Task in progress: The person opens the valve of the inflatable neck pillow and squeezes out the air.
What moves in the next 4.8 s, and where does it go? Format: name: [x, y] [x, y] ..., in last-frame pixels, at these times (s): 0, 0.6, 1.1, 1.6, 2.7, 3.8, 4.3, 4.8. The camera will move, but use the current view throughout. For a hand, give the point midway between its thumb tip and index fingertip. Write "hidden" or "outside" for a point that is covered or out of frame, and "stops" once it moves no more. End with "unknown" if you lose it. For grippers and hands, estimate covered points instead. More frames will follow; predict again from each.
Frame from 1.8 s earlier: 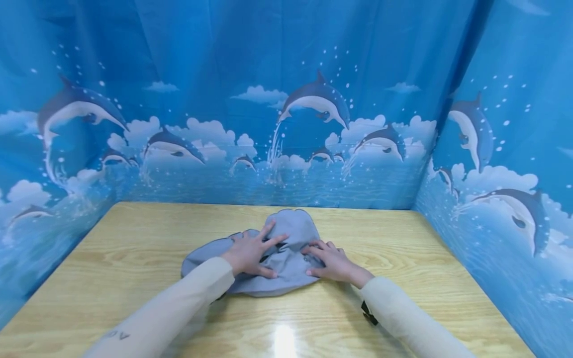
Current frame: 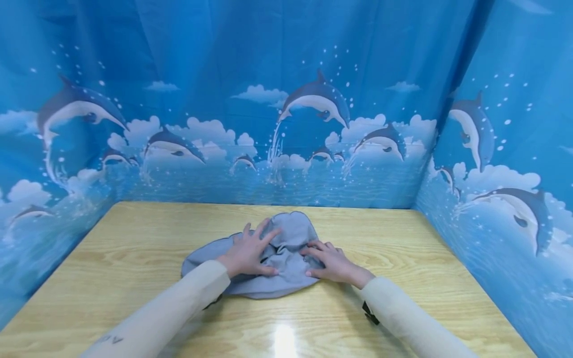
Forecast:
left hand: [281, 250] [285, 252] [284, 255] [284, 257] [288, 255] [284, 257] [265, 250] [258, 252]

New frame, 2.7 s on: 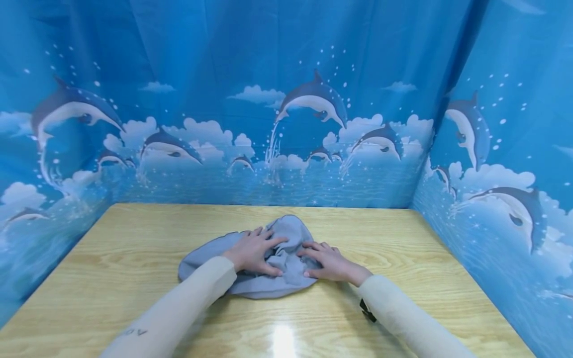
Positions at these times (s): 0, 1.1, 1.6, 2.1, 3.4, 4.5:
left hand: [286, 255] [283, 258] [263, 251] [256, 253] [258, 254] [247, 276]

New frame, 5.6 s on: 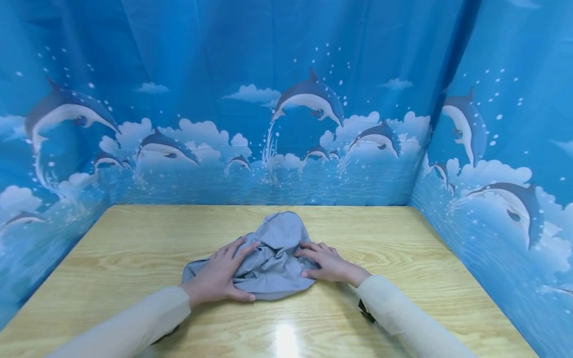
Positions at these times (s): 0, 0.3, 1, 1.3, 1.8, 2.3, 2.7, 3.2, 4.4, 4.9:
left hand: [256, 269] [260, 266] [241, 267] [238, 267] [238, 268] [259, 264] [272, 264] [272, 266] [281, 265] [278, 267]

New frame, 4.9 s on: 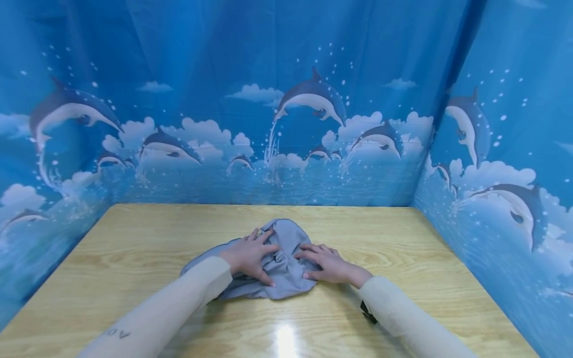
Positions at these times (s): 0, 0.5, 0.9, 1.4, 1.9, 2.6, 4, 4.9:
left hand: [279, 267] [279, 267] [280, 268] [282, 258] [283, 256] [282, 262] stops

